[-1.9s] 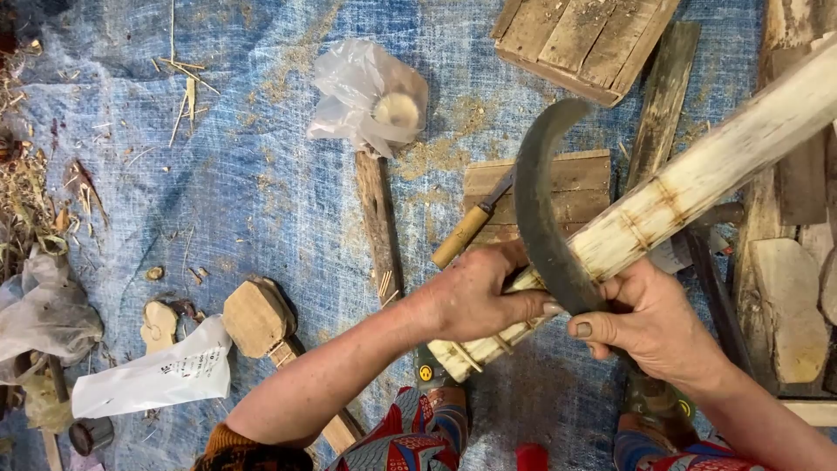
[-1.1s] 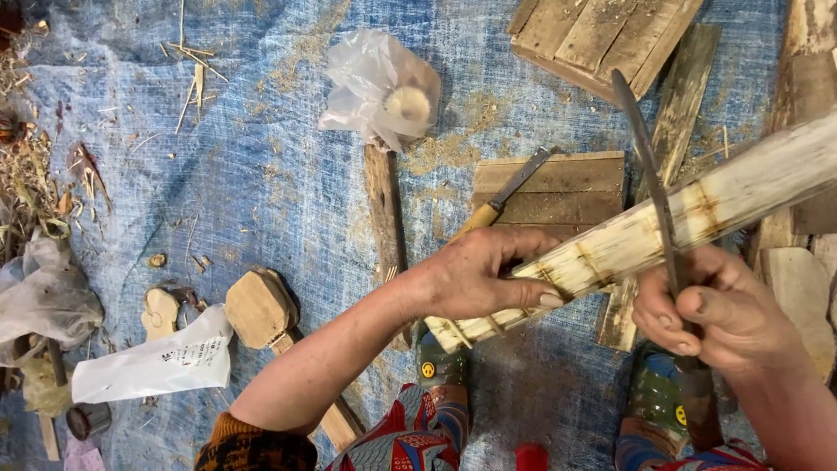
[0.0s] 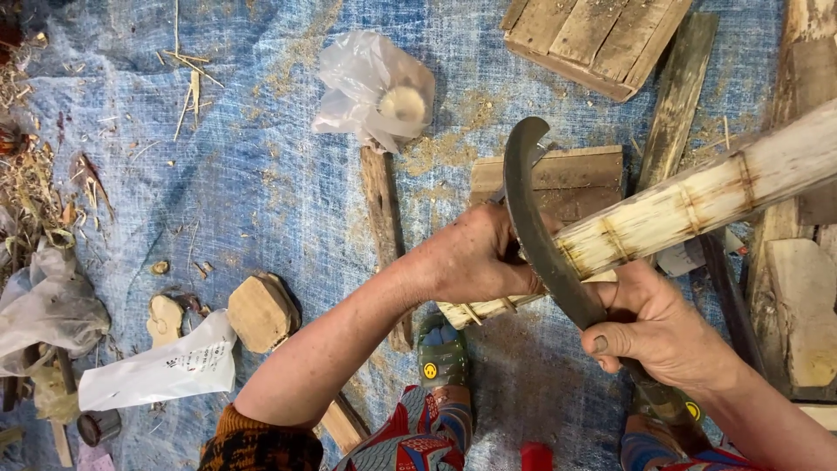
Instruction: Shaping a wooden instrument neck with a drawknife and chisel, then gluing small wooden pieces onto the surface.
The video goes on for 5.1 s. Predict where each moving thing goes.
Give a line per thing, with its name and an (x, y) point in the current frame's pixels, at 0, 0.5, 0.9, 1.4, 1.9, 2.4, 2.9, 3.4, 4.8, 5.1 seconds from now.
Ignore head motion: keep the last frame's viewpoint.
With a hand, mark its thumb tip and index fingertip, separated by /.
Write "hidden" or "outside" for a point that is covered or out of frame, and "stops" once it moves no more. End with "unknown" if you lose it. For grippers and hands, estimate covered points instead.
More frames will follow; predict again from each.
curved sickle-shaped knife: (562, 281) (563, 281) (562, 285) (551, 294) (547, 293) (557, 286) (554, 292) (563, 288) (548, 300) (550, 295)
thin wooden fret stick: (472, 314) (475, 321) (475, 326) (477, 332) (479, 339) (481, 345) (476, 332) (476, 336) hidden hidden
left hand: (539, 292)/(547, 271) (543, 293)/(545, 278) (543, 298)/(540, 283) (538, 314)/(531, 311) (528, 318)/(514, 325) (535, 314)/(533, 300) (534, 308)/(567, 258) (533, 308)/(553, 286) (531, 334)/(514, 337) (538, 328)/(526, 334)
right hand: (591, 344)/(617, 301) (595, 346)/(620, 303) (593, 348)/(596, 292) (586, 355)/(614, 315) (582, 353)/(609, 313) (594, 353)/(608, 285) (587, 353)/(619, 307) (598, 357)/(634, 319) (588, 366)/(607, 324) (587, 358)/(611, 324)

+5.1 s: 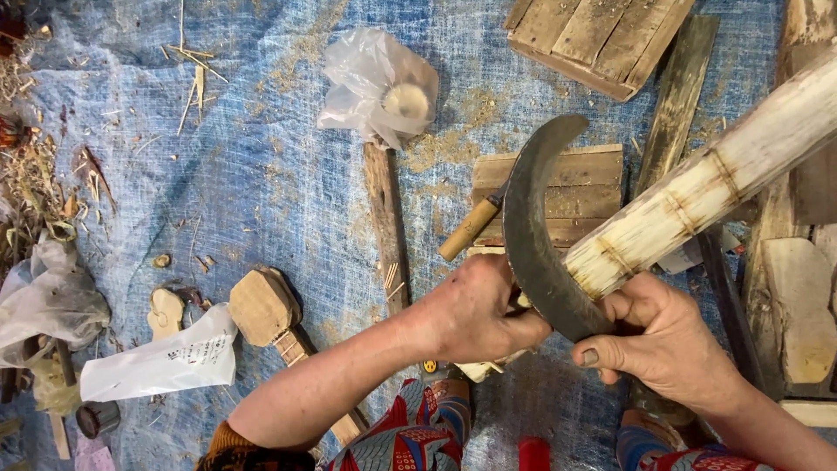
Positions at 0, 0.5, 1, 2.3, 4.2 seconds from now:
pale wooden instrument neck with fret grooves: (700, 194) (703, 204) (695, 212) (679, 186) (683, 361)
curved sickle-shaped knife: (552, 293) (551, 294) (544, 310) (558, 288) (833, 283)
left hand: (541, 324)/(529, 330) (533, 315)/(539, 302) (537, 341)/(522, 350) (535, 317)/(540, 299) (471, 336)/(491, 317)
right hand: (589, 355)/(612, 322) (588, 355)/(601, 313) (583, 371)/(594, 330) (589, 348)/(623, 308) (724, 244)/(710, 139)

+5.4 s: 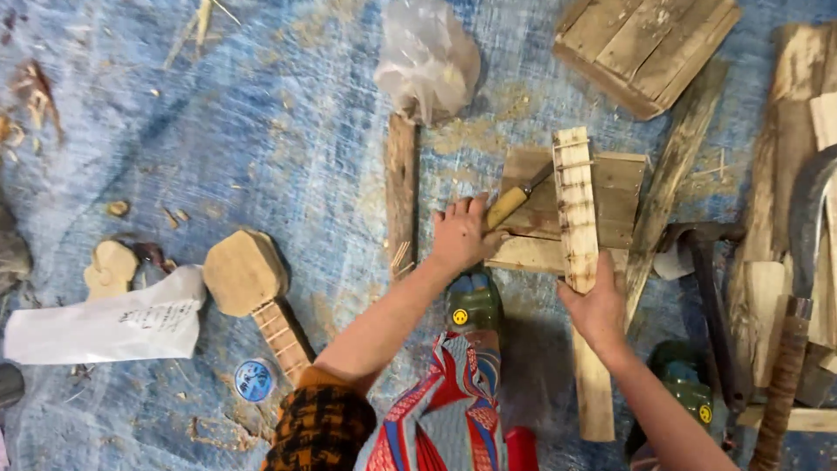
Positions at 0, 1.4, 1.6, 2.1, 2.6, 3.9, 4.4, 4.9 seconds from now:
pale wooden instrument neck with fret grooves: (583, 268) (617, 238) (589, 217) (591, 204) (614, 231) stops
chisel with yellow wooden handle: (523, 191) (456, 143) stops
thin wooden fret stick: (572, 144) (529, 138) (520, 134) (517, 134) (527, 138) stops
left hand: (500, 237)/(484, 198) (491, 186)/(488, 159) (514, 174)/(503, 128) (506, 167)/(519, 115) (465, 84)/(445, 51) (269, 71)/(283, 77) (691, 295)/(710, 279) (630, 328)/(651, 334)
right hand: (561, 284)/(595, 253) (598, 253)/(620, 209) (583, 202)/(607, 171) (511, 148)/(525, 121) (309, 291)/(322, 249) (339, 312)/(347, 290) unknown

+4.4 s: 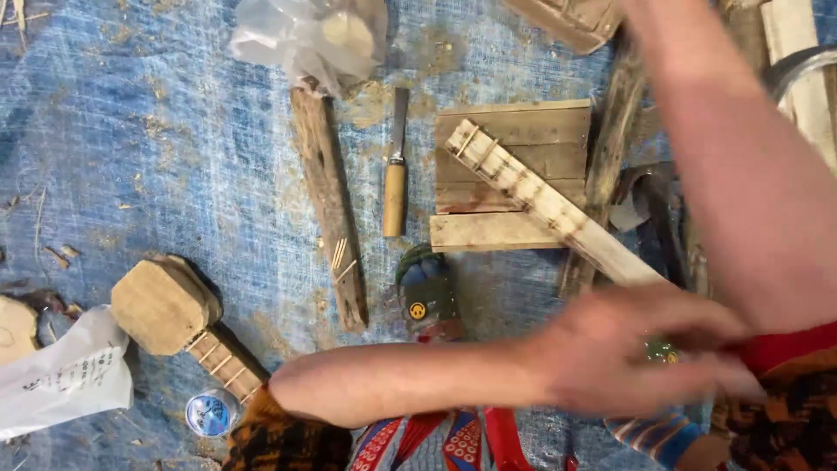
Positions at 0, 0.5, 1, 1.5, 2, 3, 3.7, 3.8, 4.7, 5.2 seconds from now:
pale wooden instrument neck with fret grooves: (582, 235) (582, 235) (566, 203) (564, 203) (570, 208) (563, 231) (573, 228) (579, 230) (576, 233) (569, 235)
thin wooden fret stick: (466, 141) (466, 141) (467, 142) (467, 146) (466, 144) (459, 146) (502, 136) (544, 158) (505, 166) (491, 186)
left hand: (701, 359)/(716, 329) (627, 374)/(647, 368) (445, 166)/(457, 113) (439, 159)/(466, 121) (461, 138)/(465, 123) (451, 140)/(459, 124) (451, 138)/(457, 123) (450, 138)/(457, 123) (444, 154)/(442, 128) (488, 200)/(480, 198)

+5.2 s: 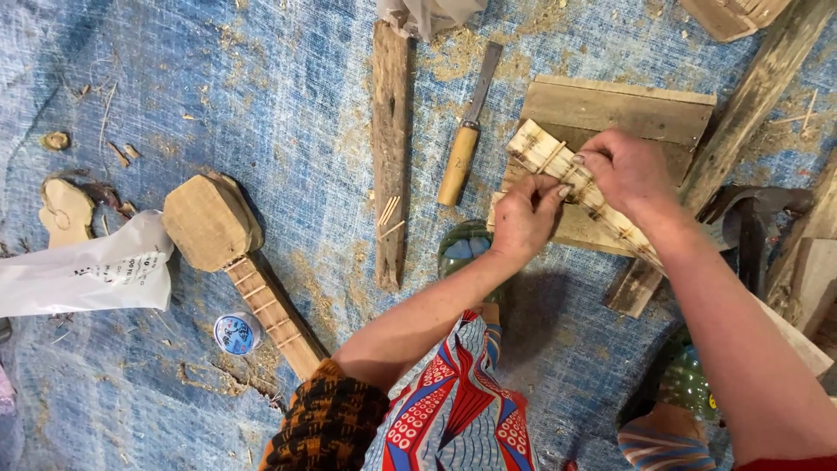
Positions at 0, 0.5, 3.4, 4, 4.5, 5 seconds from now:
small white glue bottle: hidden hidden hidden hidden (800, 212) (577, 234)
thin wooden fret stick: (570, 175) (568, 175) (526, 285) (528, 288) (567, 234) (547, 235)
left hand: (566, 191)/(555, 187) (560, 191)/(554, 189) (526, 283)/(523, 277) (528, 284)/(527, 277) (565, 237)/(571, 223) (550, 239)/(558, 201)
right hand: (586, 158)/(584, 154) (618, 169)/(615, 159) unknown

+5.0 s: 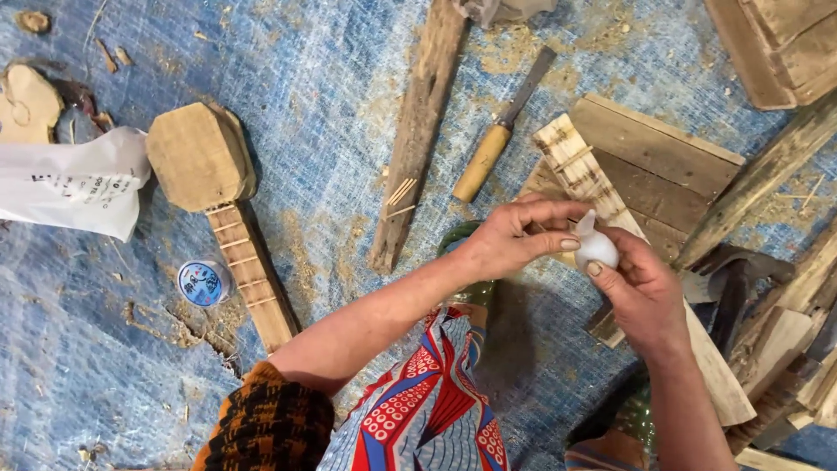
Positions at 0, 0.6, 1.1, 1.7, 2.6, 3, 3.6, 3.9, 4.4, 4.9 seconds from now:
small white glue bottle: (594, 249) (628, 237) (624, 219) (622, 217) (653, 203) (722, 180) (707, 169) stops
thin wooden fret stick: (568, 243) (527, 178) (548, 295) (550, 292) (552, 292) (549, 289) (563, 218) (587, 198) (587, 195) (591, 185)
left hand: (570, 248)/(587, 211) (529, 181)/(530, 178) (547, 295)/(547, 287) (548, 296)/(546, 284) (550, 294)/(549, 283) (550, 293)/(547, 281) (565, 223)/(564, 221) (572, 217)/(569, 212) (570, 214)/(569, 209) (573, 194)/(572, 186)
right hand: (591, 274)/(598, 231) (623, 263)/(642, 226) (616, 233)/(632, 203) (612, 231)/(627, 202) (644, 216)/(665, 190) (709, 198)/(742, 183) (710, 205)/(751, 189) (614, 184)/(616, 168) (614, 181)/(614, 171) (608, 182)/(602, 173)

